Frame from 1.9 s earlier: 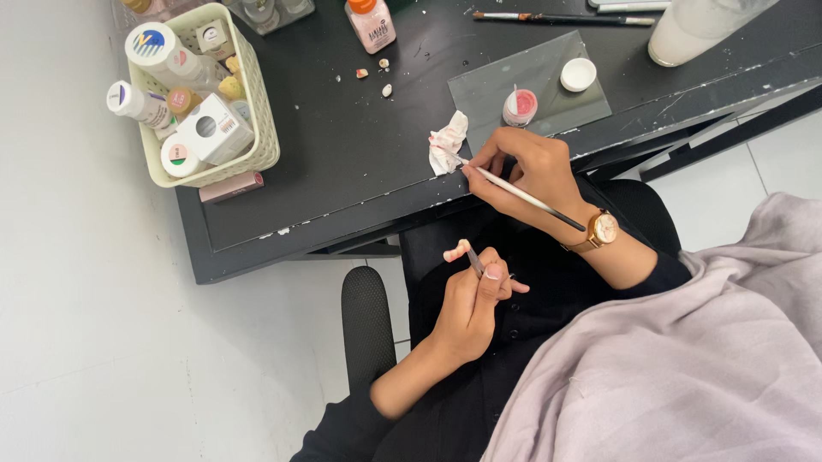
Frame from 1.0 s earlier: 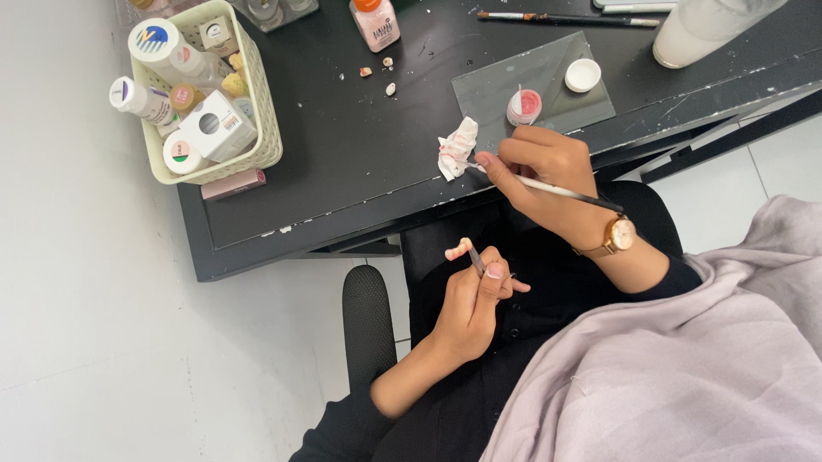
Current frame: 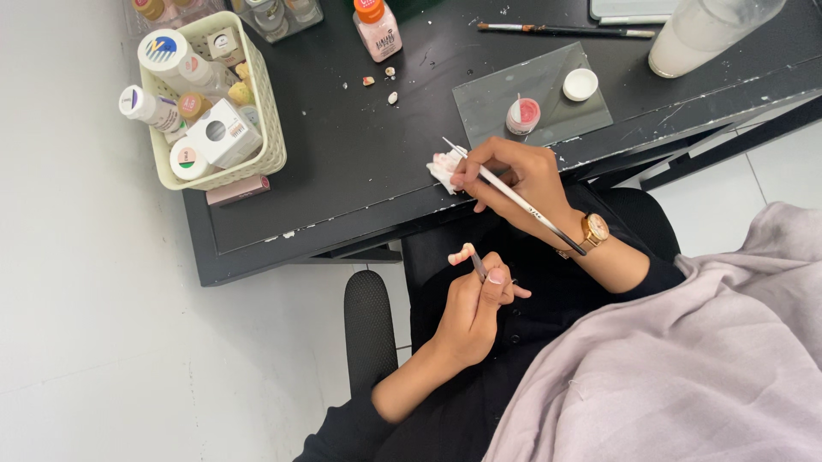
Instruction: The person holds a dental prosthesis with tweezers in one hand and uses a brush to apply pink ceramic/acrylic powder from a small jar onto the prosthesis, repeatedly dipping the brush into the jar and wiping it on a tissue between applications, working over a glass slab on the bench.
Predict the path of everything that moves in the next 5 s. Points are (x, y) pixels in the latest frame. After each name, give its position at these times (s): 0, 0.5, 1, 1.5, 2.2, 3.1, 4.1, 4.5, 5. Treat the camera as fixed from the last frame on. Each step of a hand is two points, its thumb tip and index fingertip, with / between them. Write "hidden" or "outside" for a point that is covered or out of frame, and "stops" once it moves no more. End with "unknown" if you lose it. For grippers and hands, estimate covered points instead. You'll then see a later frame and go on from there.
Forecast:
white fine-tipped brush with black end: (511, 194) (526, 189) (547, 213) (521, 215) (525, 215) (640, 244) (609, 293) stops
crumpled white tissue: (447, 169) (441, 188) (450, 169) stops
left hand: (497, 268)/(499, 296) (496, 267)/(499, 297) (498, 268)/(500, 297) (497, 268)/(500, 298) (496, 269)/(501, 298) (493, 265)/(504, 295) (490, 265)/(515, 266) stops
right hand: (460, 179)/(468, 177) (467, 176)/(481, 175) (502, 181)/(497, 182) (475, 195)/(482, 187) (471, 190)/(491, 189) (548, 236)/(559, 219) (503, 273)/(526, 276) (501, 271)/(522, 267) (501, 269)/(518, 269)

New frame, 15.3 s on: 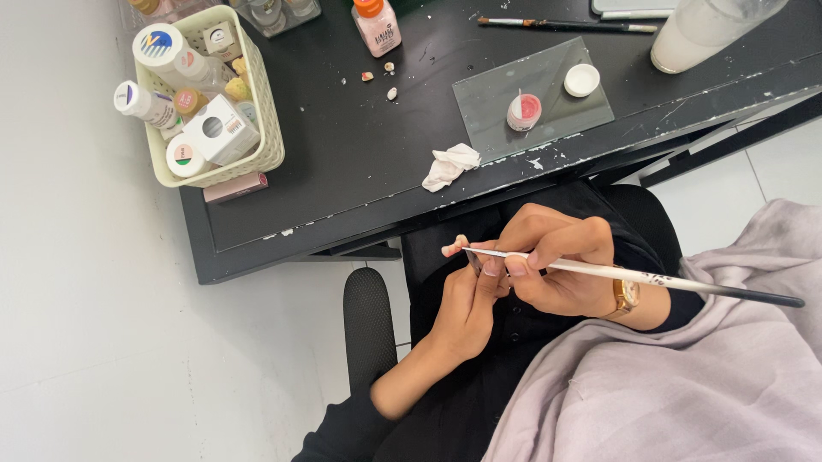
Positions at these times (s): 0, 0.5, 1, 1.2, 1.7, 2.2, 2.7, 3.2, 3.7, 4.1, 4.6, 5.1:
white fine-tipped brush with black end: (620, 273) (621, 273) (621, 276) (626, 274) (620, 276) (612, 293) (615, 288) (613, 290) (611, 292) (617, 287) (620, 287) (619, 281)
right hand: (506, 262)/(529, 270) (506, 257)/(528, 260) (504, 261)/(527, 256) (511, 259)/(536, 252) (505, 265)/(526, 257) (502, 271)/(527, 265) (504, 270)/(524, 268) (502, 271)/(524, 266) (503, 270)/(523, 262) (506, 264)/(530, 265) (509, 266)/(532, 267) (506, 263)/(527, 260)

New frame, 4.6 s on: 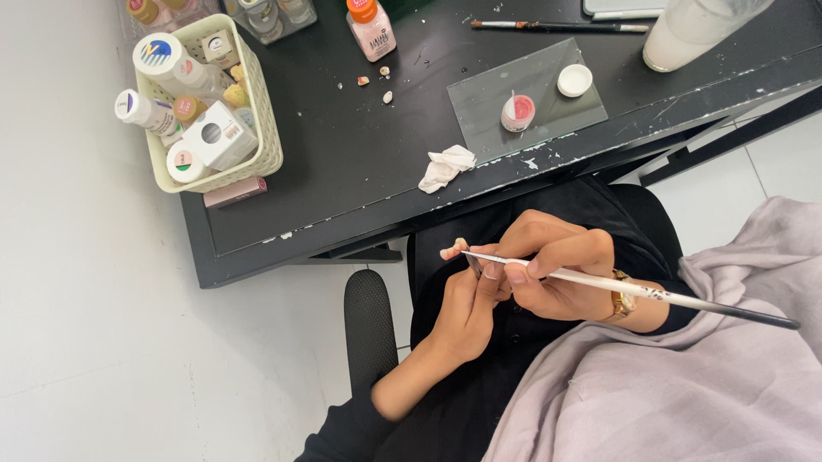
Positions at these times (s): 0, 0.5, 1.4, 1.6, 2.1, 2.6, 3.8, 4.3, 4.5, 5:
white fine-tipped brush with black end: (618, 285) (617, 278) (613, 287) (616, 289) (622, 292) (624, 291) (628, 279) (630, 278) (638, 268) (625, 271)
left hand: (493, 265)/(510, 279) (491, 263)/(506, 288) (490, 269)/(506, 297) (492, 270)/(505, 293) (491, 271)/(510, 287) (492, 270)/(509, 287) (493, 270)/(507, 291) (492, 271)/(507, 291) (494, 273)/(505, 293) (494, 275)/(497, 306)
right hand: (507, 266)/(530, 266) (504, 263)/(525, 259) (504, 269)/(525, 263) (507, 269)/(528, 268) (505, 272)/(530, 280) (507, 270)/(529, 274) (509, 266)/(535, 262) (512, 269)/(541, 258) (524, 257)/(552, 246) (515, 256)/(542, 246)

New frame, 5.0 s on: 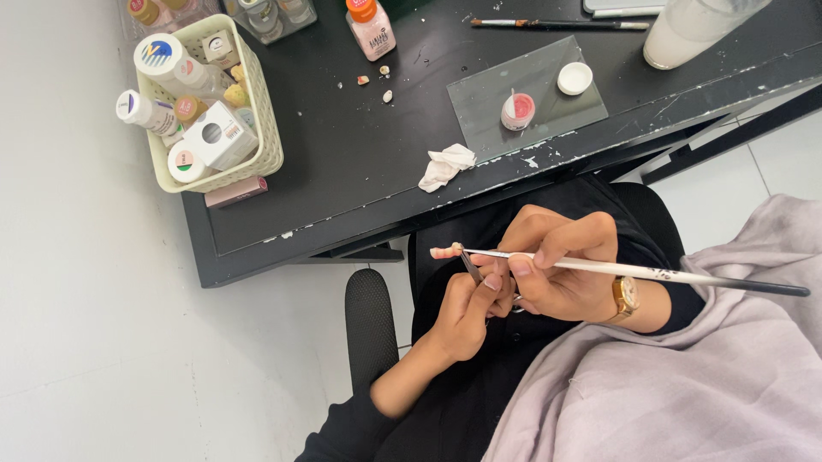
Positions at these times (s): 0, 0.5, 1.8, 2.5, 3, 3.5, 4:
white fine-tipped brush with black end: (625, 269) (622, 268) (621, 262) (624, 220) (647, 130) (639, 115) (642, 116)
metal tweezers with ring handles: (477, 276) (477, 276) (476, 272) (463, 256) (467, 258) stops
small pink and ivory dental prosthesis: (446, 252) (445, 251) (444, 243) (428, 221) (439, 228) stops
left hand: (495, 274)/(497, 305) (493, 272)/(503, 300) (494, 273)/(495, 306) (470, 247)/(480, 281) (477, 252)/(482, 287) stops
right hand: (515, 255)/(542, 244) (509, 254)/(533, 247) (523, 245)/(552, 229) (532, 207)/(562, 191) (563, 108)/(592, 107) (558, 106)/(584, 105) (560, 106)/(585, 106)

